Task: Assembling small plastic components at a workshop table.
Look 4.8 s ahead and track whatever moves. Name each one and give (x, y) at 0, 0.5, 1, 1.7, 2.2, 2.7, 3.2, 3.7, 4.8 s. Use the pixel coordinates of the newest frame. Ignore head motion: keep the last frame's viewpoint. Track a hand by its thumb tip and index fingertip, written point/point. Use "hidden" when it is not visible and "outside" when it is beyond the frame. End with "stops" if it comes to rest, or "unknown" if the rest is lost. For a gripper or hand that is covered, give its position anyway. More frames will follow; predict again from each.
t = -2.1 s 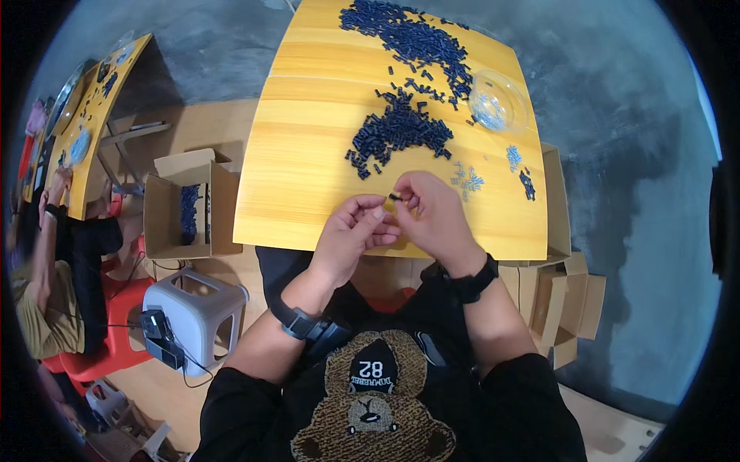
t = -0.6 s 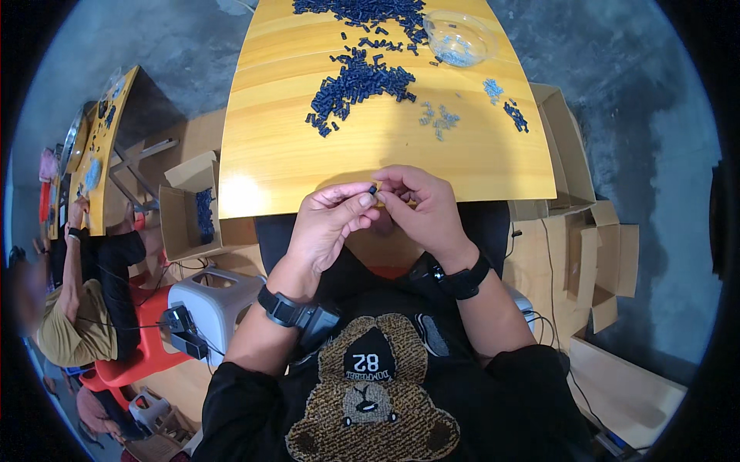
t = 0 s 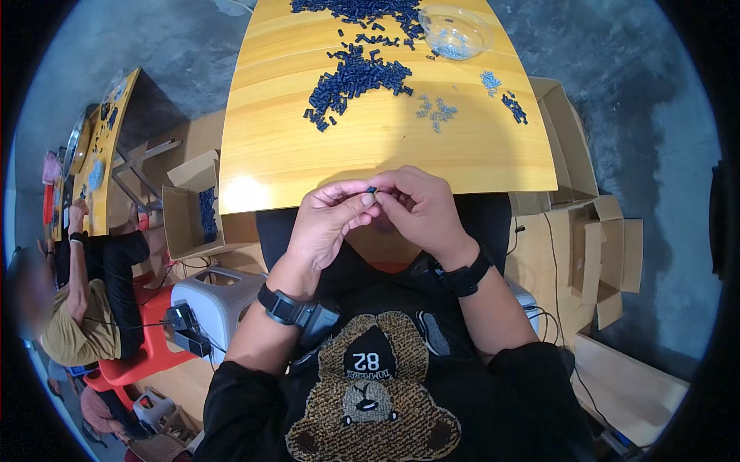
dark blue plastic clip half: (371, 189) (363, 188) (369, 189) (355, 177) (353, 176) (354, 176) (354, 177) (355, 177) (374, 197)
left hand: (364, 195)/(369, 183) (364, 195)/(363, 174) (370, 195)/(367, 179) (351, 181)/(358, 180) (348, 178)/(358, 179) (349, 179)/(357, 180) (348, 179)/(357, 181) (349, 181)/(358, 180) (372, 204)/(377, 198)
right hand: (382, 198)/(376, 183) (380, 201)/(381, 193) (379, 204)/(377, 187) (449, 136)/(449, 134) (448, 131)/(448, 131) (444, 133)/(445, 132) (442, 138)/(442, 138) (437, 137)/(439, 138) (377, 188)/(376, 189)

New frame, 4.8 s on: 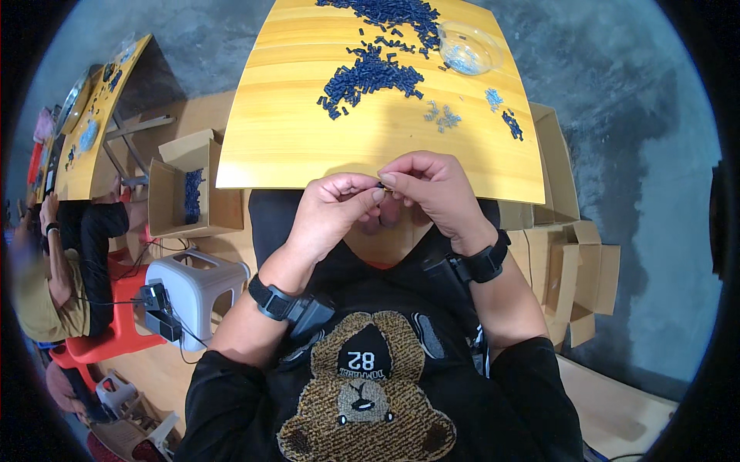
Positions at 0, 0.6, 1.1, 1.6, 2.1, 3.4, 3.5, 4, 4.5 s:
dark blue plastic clip half: (380, 186) (381, 191) (377, 191) (370, 181) (372, 182) (348, 172) (342, 170) (338, 164) (335, 162)
small metal spring: (383, 182) (380, 187) (377, 184) (374, 180) hidden (352, 173) (346, 172) (342, 166) (339, 163)
left hand: (378, 192)/(383, 187) (382, 198)/(385, 192) (377, 200)/(380, 194) (369, 188)/(373, 185) (374, 187)/(379, 187) (346, 175)/(348, 174) (339, 174)/(344, 172) (334, 167)/(339, 166) (333, 163)/(338, 163)
right hand: (388, 175)/(385, 176) (386, 180)/(386, 186) (383, 187)/(383, 190) (381, 202)/(375, 175) (382, 198)/(376, 174) outside outside outside/(407, 460) outside/(403, 447)

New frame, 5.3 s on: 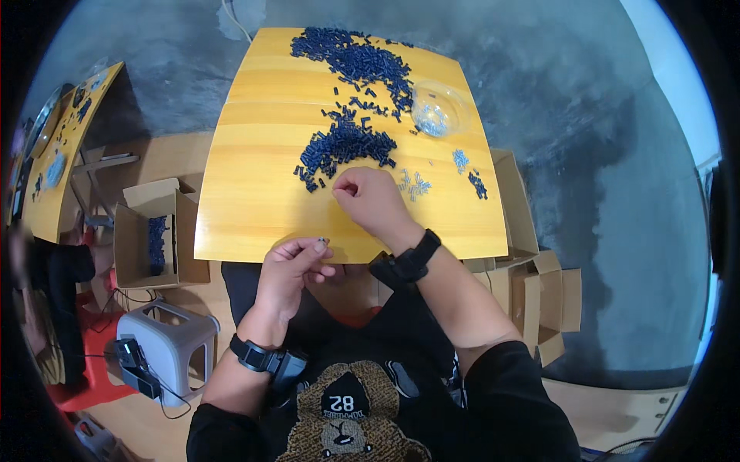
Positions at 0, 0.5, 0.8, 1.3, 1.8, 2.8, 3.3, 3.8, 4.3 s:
dark blue plastic clip half: (321, 240) (320, 241) (321, 241) (325, 238) (351, 251) (375, 247) (376, 248) (385, 259) (389, 262)
small metal spring: (326, 241) (325, 242) (326, 242) (330, 239) (355, 251) (378, 248) (380, 248) hidden hidden
dark blue plastic clip half: hidden (324, 180) (325, 182) (345, 249) hidden hidden hidden (396, 257) (397, 260)
left hand: (317, 243)/(323, 244) (317, 245)/(323, 244) (319, 245)/(324, 244) (325, 241)/(328, 242) (350, 255)/(350, 251) (373, 253)/(377, 250) (374, 255)/(378, 251) (382, 267)/(384, 259) (388, 269)/(388, 262)
right hand: (337, 194)/(338, 193) (327, 183)/(332, 181) (332, 184)/(336, 183) (354, 254)/(357, 248) (362, 272)/(365, 262) (388, 260)/(389, 255) (393, 258)/(386, 253) (408, 255)/(402, 247) (404, 259)/(403, 248)

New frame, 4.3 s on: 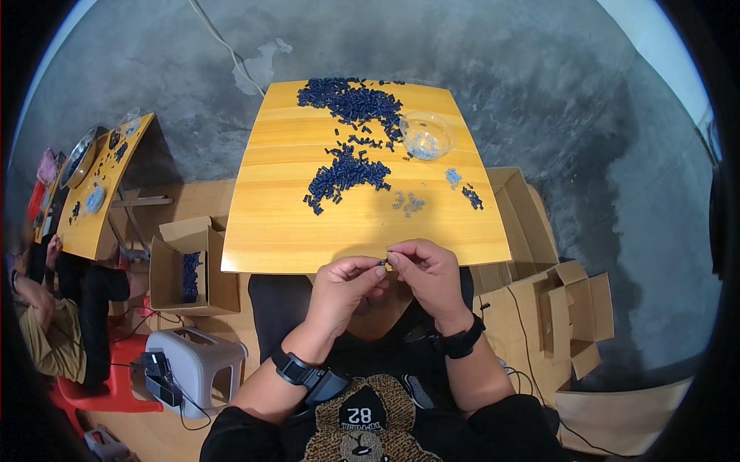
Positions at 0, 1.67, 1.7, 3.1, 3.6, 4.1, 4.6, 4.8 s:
dark blue plastic clip half: (382, 263) (385, 263) (385, 263) (367, 260) (362, 263) (352, 257) (354, 260) (353, 265)
dark blue plastic clip half: (387, 260) (388, 258) (388, 259) (369, 254) (364, 258) (353, 253) stops
left hand: (380, 269)/(382, 264) (377, 266)/(381, 267) (377, 266)/(381, 267) (364, 263)/(368, 262) (359, 267)/(363, 263) (351, 263)/(355, 259) (345, 261)/(356, 262) (346, 260)/(358, 261)
right hand: (393, 258)/(392, 249) (395, 258)/(388, 253) (395, 258)/(388, 253) (375, 255)/(367, 249) (370, 260)/(363, 253) (361, 261)/(351, 250) (356, 273)/(353, 245) (361, 273)/(357, 248)

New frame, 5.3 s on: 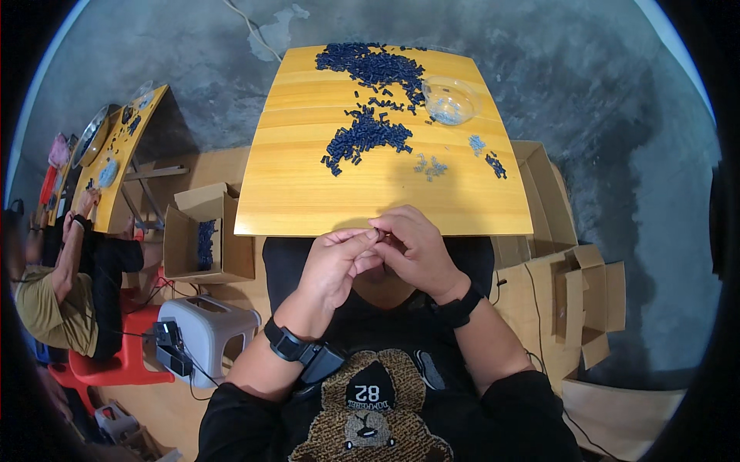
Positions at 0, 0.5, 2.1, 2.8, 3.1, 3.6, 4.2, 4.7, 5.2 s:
left hand: (370, 231)/(379, 232) (380, 241)/(384, 246) (379, 236)/(384, 238) (158, 225)/(173, 224) (255, 191)/(272, 185) (343, 199)/(350, 192) (346, 204)/(353, 194) stops
right hand: (381, 245)/(379, 223) (388, 247)/(396, 237) (387, 248)/(398, 246) (403, 256)/(410, 255) (403, 259)/(411, 258) (397, 261)/(399, 258) (380, 166)/(384, 165) (418, 150)/(419, 151) (411, 154)/(410, 148)

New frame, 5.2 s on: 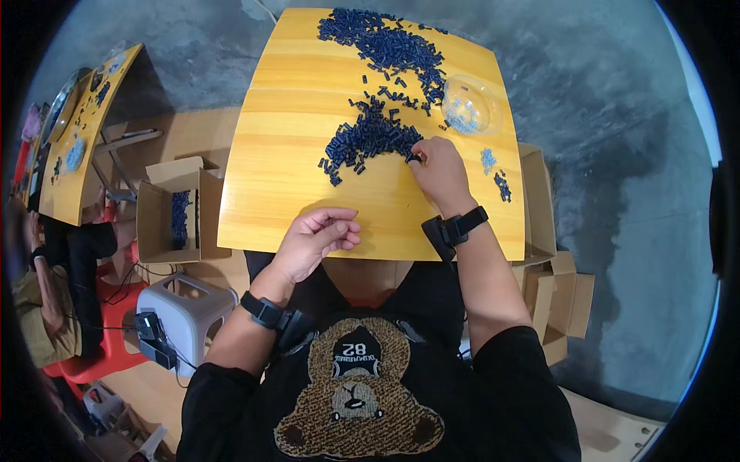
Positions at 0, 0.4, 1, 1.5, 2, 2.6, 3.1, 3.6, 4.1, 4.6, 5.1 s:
dark blue plastic clip half: (412, 159) (407, 163) (404, 168) (393, 192) (389, 210) (382, 234) (373, 227) (381, 233) stops
right hand: (418, 162)/(418, 155) (413, 165)/(413, 162) (407, 169)/(409, 167) (398, 193)/(401, 194) (385, 242)/(382, 236) (388, 236)/(384, 230) (393, 236)/(390, 224) (388, 245)/(385, 229) (386, 241)/(392, 235) (385, 241)/(391, 236) (386, 246)/(387, 231)

